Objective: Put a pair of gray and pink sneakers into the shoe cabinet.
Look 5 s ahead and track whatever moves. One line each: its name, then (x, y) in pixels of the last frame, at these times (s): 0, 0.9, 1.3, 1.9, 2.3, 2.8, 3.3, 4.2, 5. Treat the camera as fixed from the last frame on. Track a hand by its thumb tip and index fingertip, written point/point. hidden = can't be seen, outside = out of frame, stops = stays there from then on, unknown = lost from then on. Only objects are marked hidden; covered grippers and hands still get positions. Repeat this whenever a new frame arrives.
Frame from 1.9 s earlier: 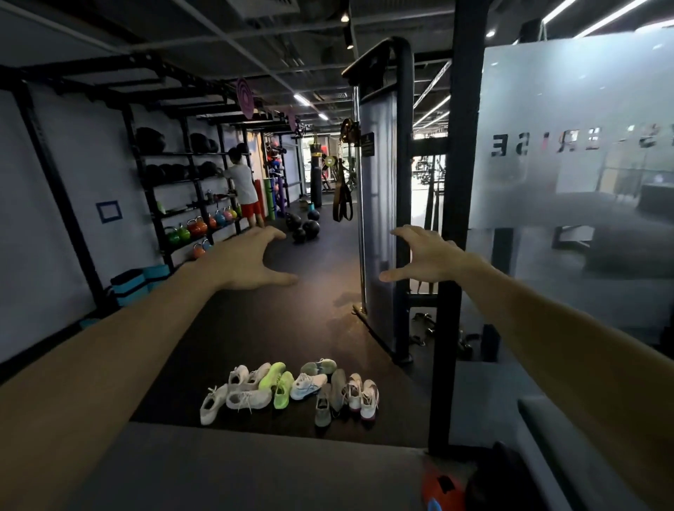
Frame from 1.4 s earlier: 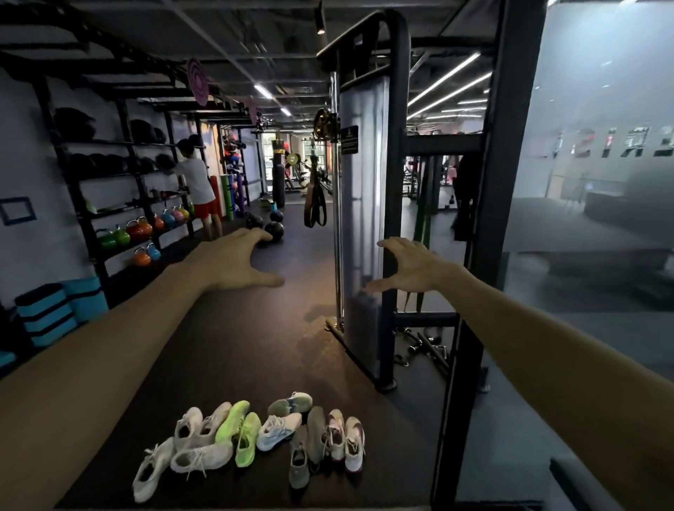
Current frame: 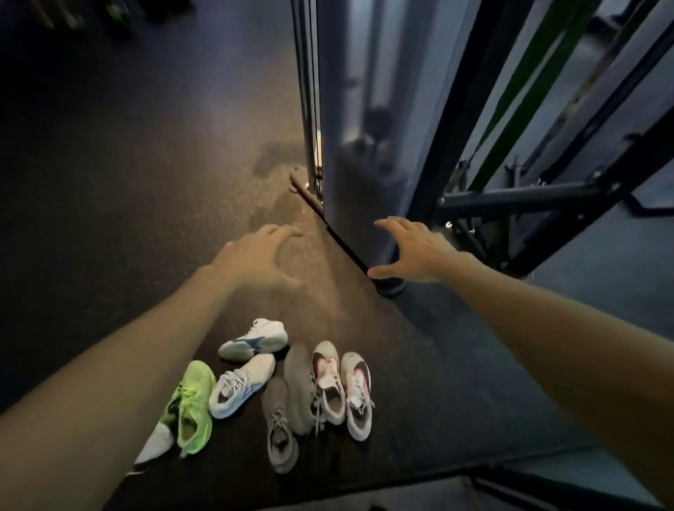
gray and pink sneaker: (329, 381) (329, 381) (328, 377) (330, 267) (350, 46) hidden hidden hidden hidden
gray and pink sneaker: (357, 395) (357, 395) (357, 385) (378, 267) (469, 30) hidden hidden hidden hidden
left hand: (313, 290)/(307, 236) (340, 430)/(335, 416) (342, 412)/(338, 406) (331, 323)/(330, 316) (341, 175)/(342, 164) unknown
right hand: (364, 275)/(375, 223) (349, 431)/(357, 419) (360, 429)/(358, 421) (370, 329)/(368, 315) (448, 188)/(445, 162) unknown

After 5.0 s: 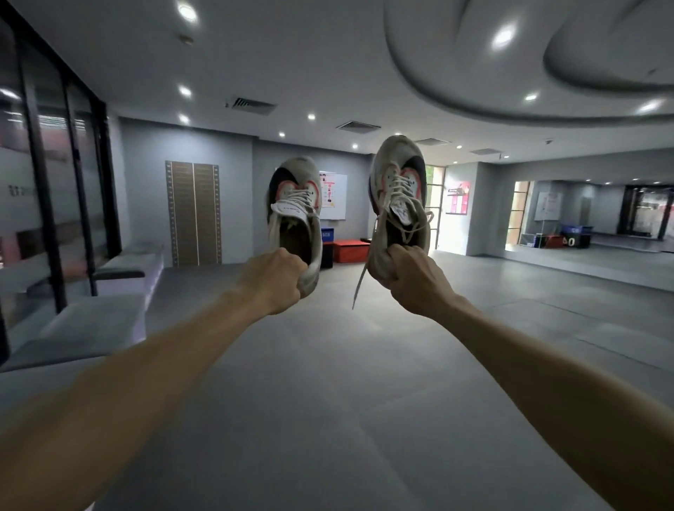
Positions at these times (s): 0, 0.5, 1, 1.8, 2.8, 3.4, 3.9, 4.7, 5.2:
gray and pink sneaker: (295, 219) (321, 213) (273, 207) (162, 211) (61, 279) (75, 439) (137, 508) outside outside
gray and pink sneaker: (399, 205) (373, 209) (307, 205) (181, 208) (66, 262) (70, 405) (131, 482) outside outside
left hand: (297, 283)/(296, 284) (321, 252)/(315, 251) (272, 238)/(268, 237) (177, 245)/(172, 245) (96, 319)/(87, 320) (109, 460)/(102, 466) outside outside outside
right hand: (394, 275)/(396, 268) (370, 249)/(371, 244) (307, 235)/(306, 231) (196, 239)/(196, 235) (98, 305)/(102, 299) (106, 435)/(103, 431) (167, 489)/(165, 485) outside outside

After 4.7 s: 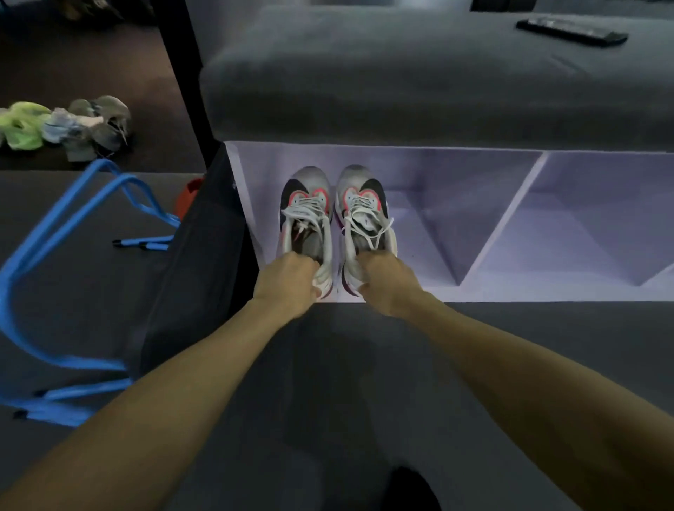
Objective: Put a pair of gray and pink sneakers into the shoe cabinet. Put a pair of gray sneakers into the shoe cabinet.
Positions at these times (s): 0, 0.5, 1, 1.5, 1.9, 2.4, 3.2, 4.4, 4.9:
gray and pink sneaker: (306, 224) (299, 210) (299, 218) (299, 218) (299, 218) (299, 218) (299, 218) (299, 218) hidden
gray and pink sneaker: (364, 223) (342, 208) (337, 218) (337, 218) (337, 218) (337, 218) (337, 218) (337, 218) hidden
left hand: (315, 287)/(309, 280) (304, 242)/(302, 238) (322, 242)/(311, 210) (336, 234)/(313, 188) (355, 101)/outside unknown
right hand: (370, 282)/(365, 272) (340, 243)/(338, 233) (325, 236)/(329, 208) (345, 221)/(359, 172) (406, 114)/outside unknown

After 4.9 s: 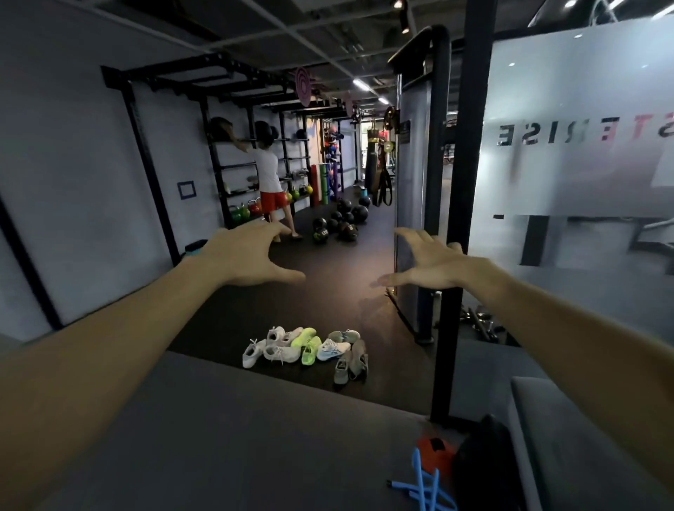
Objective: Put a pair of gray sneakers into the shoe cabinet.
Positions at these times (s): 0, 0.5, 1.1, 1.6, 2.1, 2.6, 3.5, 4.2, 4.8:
gray sneaker: (342, 369) (342, 369) (342, 369) (342, 369) (342, 369) (342, 369) (344, 365) (347, 326) (349, 234)
gray sneaker: (358, 358) (358, 358) (358, 358) (358, 358) (358, 358) (358, 358) (359, 354) (361, 321) (366, 235)
left hand: (306, 275)/(292, 227) (304, 238)/(299, 213) (323, 224)/(320, 209) (330, 218)/(328, 209) (337, 237)/(336, 231) (347, 300)/(347, 296) (341, 375)/(340, 373) (344, 331)/(345, 331) (346, 241)/(348, 241)
right hand: (378, 279)/(390, 226) (349, 246)/(366, 216) (348, 226)/(361, 209) (351, 220)/(362, 211) (351, 237)/(361, 232) (356, 296)/(365, 295) (354, 368)/(356, 367) (359, 329)/(359, 327) (362, 244)/(360, 243)

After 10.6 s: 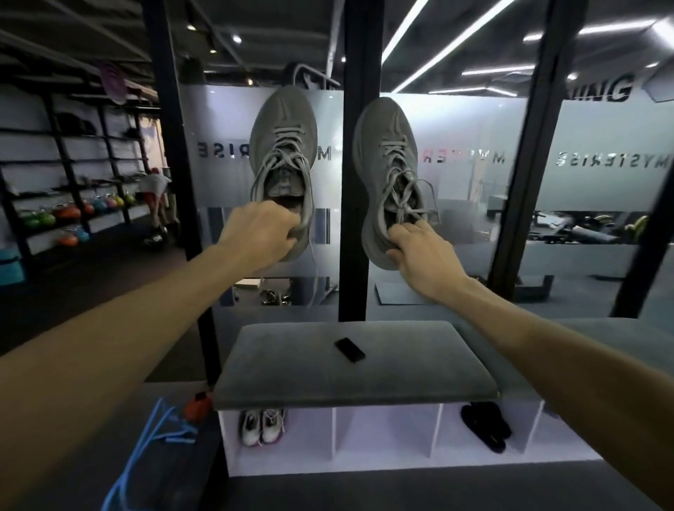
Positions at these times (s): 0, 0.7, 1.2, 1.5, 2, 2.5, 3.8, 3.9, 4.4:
gray sneaker: (283, 169) (280, 249) (276, 309) (272, 375) (275, 459) (284, 440) (296, 418) stops
gray sneaker: (389, 179) (338, 247) (332, 307) (324, 370) (321, 454) (312, 439) (316, 420) stops
left hand: (292, 235)/(286, 233) (286, 290)/(284, 287) (281, 353)/(281, 350) (275, 425)/(274, 420) outside/(273, 509) (283, 470)/(281, 471) (300, 435)/(297, 418) (299, 436)/(295, 418) (283, 449)/(279, 420)
right hand: (389, 249)/(392, 245) (336, 290)/(335, 287) (327, 352)/(328, 352) (319, 420)/(321, 418) outside/(318, 508) (308, 471)/(308, 467) (306, 430)/(310, 414) (304, 433)/(309, 413) (294, 447)/(302, 415)

